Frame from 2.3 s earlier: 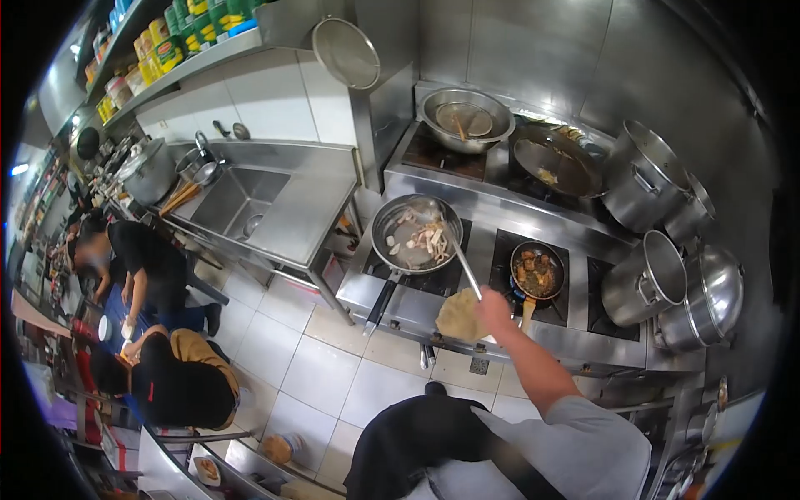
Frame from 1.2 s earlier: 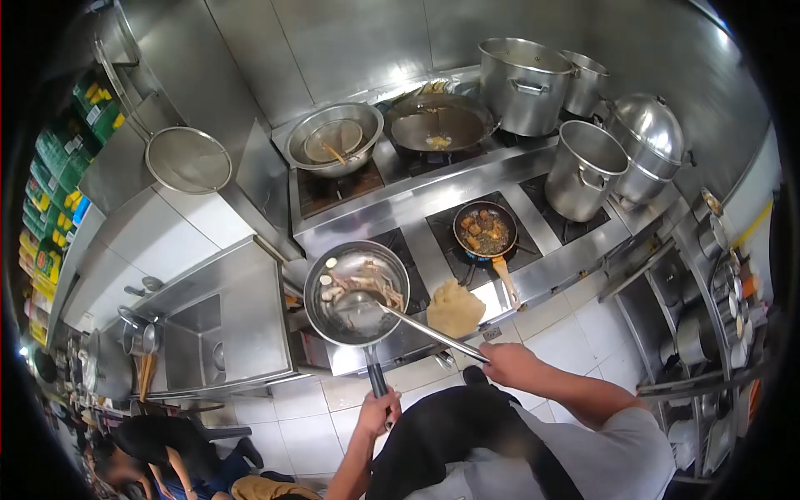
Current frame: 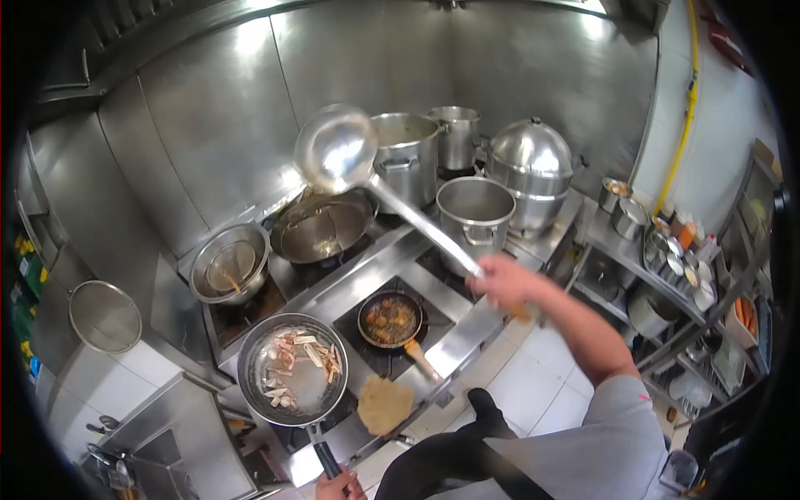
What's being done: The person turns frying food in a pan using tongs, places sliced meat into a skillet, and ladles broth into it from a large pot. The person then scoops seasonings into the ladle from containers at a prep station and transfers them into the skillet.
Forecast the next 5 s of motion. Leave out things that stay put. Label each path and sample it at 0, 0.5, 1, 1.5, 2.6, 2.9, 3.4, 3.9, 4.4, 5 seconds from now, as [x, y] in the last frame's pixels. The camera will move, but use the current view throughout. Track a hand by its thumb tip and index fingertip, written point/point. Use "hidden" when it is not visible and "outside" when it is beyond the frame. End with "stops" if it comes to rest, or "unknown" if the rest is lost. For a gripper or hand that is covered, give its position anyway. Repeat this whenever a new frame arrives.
steel skillet with black handle: [292, 369] [420, 205] [463, 148] [474, 138] [497, 136] [492, 141] [488, 136] [482, 133] [486, 130] [495, 135]
steel ladle with wooden handle: [402, 210] [440, 108] [429, 125] [437, 122] [494, 112] [494, 126] [443, 99] [430, 125] [439, 118] [481, 88]
left hand: [345, 468]/[349, 482] [463, 322]/[466, 331] [502, 232]/[506, 237] [510, 216]/[511, 222] [523, 185]/[525, 191] [520, 193]/[521, 201] [520, 198]/[521, 202] [523, 201]/[520, 205] [525, 197]/[523, 202] [525, 192]/[524, 200]
right hand: [475, 278]/[477, 278] [464, 101]/[465, 103] [444, 116]/[443, 116] [463, 117]/[465, 112] [539, 103]/[536, 99] [540, 122]/[542, 117] [469, 93]/[467, 95] [446, 111]/[443, 108] [466, 112]/[468, 105] [517, 82]/[519, 76]

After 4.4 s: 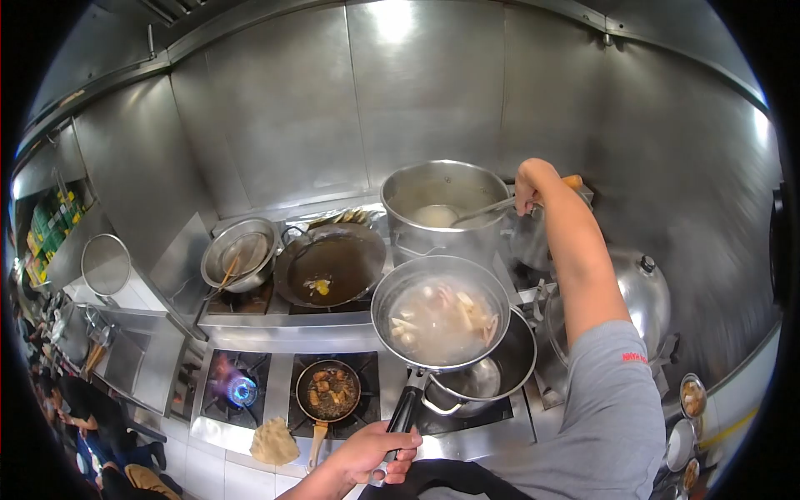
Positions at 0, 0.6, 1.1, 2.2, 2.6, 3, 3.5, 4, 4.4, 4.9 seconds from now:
steel skillet with black handle: [440, 312] [441, 321] [419, 355] [424, 320] [419, 322] [352, 352] [230, 393] [199, 383] stops
steel ladle with wooden handle: [480, 212] [535, 201] [524, 291] [476, 204] [498, 192] [480, 251] [313, 398] [247, 410] [263, 408] [260, 409]
left hand: [419, 441]/[414, 441] [410, 441]/[393, 449] [378, 467]/[360, 473] [396, 452]/[391, 449] [385, 447]/[381, 446] [316, 467]/[310, 467] [202, 467]/[203, 464] [193, 449]/[193, 446] [203, 445]/[201, 444] [214, 449]/[213, 442]
right hand: [527, 218]/[535, 208] [611, 214]/[622, 201] [622, 320]/[631, 302] [513, 196]/[515, 195] [564, 207]/[571, 198] [585, 279]/[603, 258] [363, 466]/[370, 457] [253, 454]/[262, 461] [263, 448]/[274, 451] [264, 461]/[270, 451]

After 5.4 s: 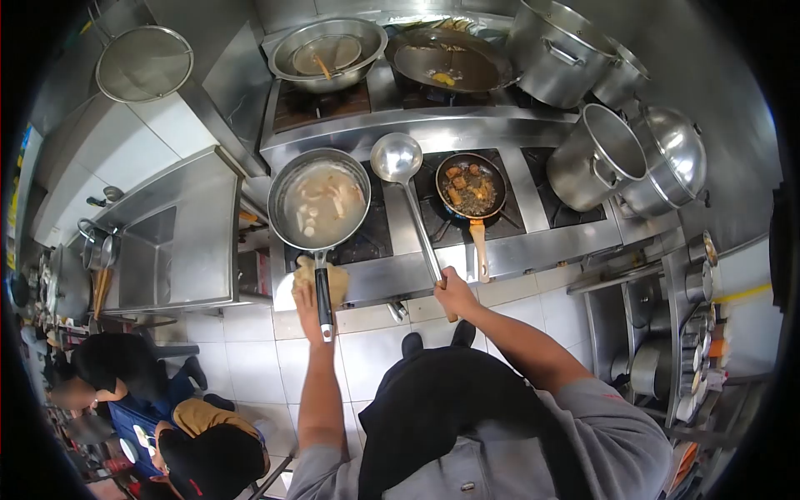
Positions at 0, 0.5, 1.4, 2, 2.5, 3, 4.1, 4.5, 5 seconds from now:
steel ladle with wooden handle: [415, 217] [418, 219] [428, 218] [491, 236] [658, 364] [697, 330] [740, 360] stops
tan cleaning cloth: [320, 282] [313, 289] [397, 262] [405, 266] [405, 266] hidden hidden hidden hidden
left hand: [325, 296]/[315, 281] [326, 302]/[335, 303] [408, 272]/[394, 270] [447, 309]/[442, 301] [643, 378]/[655, 374] [702, 325]/[699, 324] [753, 340]/[748, 344] stops
right hand: [437, 287]/[444, 275] [434, 286]/[441, 282] [447, 277]/[454, 277] [534, 327]/[534, 327] [653, 409]/[645, 415] [699, 396]/[701, 394] [702, 403]/[701, 403] [705, 397]/[704, 396] [709, 401]/[709, 400]

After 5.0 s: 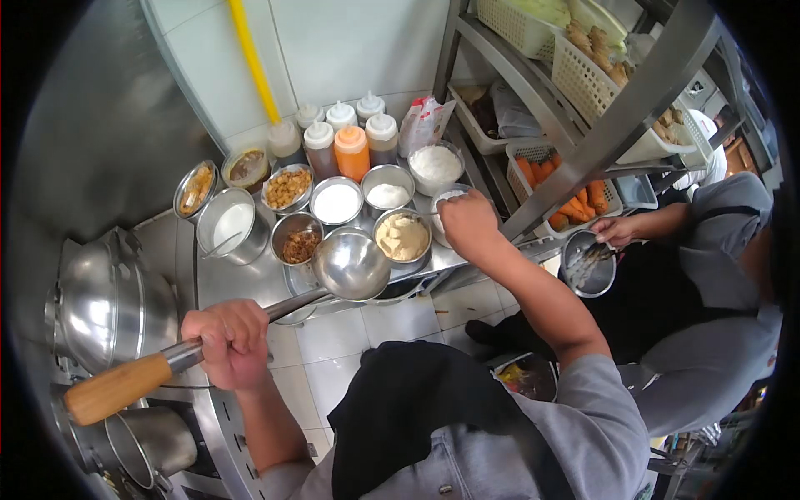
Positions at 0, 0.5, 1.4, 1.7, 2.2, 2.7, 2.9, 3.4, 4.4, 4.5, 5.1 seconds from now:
steel ladle with wooden handle: [282, 307] [241, 315] [234, 303] [211, 329] [187, 345] [194, 325] [187, 332] [181, 353] [390, 427] [406, 436] [408, 424]
small metal seasoning spoon: [431, 214] [406, 238] [394, 237] [381, 234] [362, 253] [375, 229] [358, 247] [360, 246] [368, 262] [368, 262] hidden
squeeze bottle of dark sauce: [285, 142] [285, 142] [285, 142] [285, 142] [285, 142] [285, 142] [285, 142] [285, 142] [285, 142] [289, 136] [169, 226]
left hand: [205, 332]/[223, 338] [185, 339]/[198, 343] [184, 315]/[207, 328] [138, 363]/[158, 373] [131, 379]/[149, 384] [145, 344]/[167, 354] [139, 361]/[157, 362] [138, 376]/[163, 386] [294, 157]/[275, 130] [299, 154]/[284, 128] [187, 228]/[166, 203]
right hand: [449, 223]/[448, 221] [426, 250]/[424, 247] [424, 246]/[427, 248] [387, 248]/[387, 246] [378, 256]/[379, 254] [376, 245]/[377, 246] [372, 260]/[372, 259] [376, 273]/[375, 269] [404, 411]/[406, 415] [406, 424]/[406, 430] [405, 460]/[406, 460]

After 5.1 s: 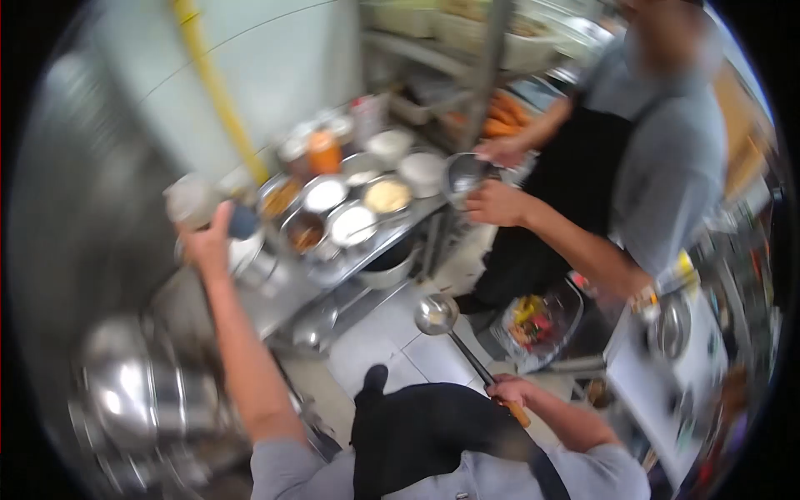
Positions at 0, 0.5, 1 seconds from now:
steel ladle with wooden handle: [466, 355] [449, 452] outside
squeeze bottle of dark sauce: [208, 210] outside hidden
left hand: [227, 203]/[201, 196] outside unknown
right hand: [483, 390]/[484, 392] [530, 414]/[518, 419] outside

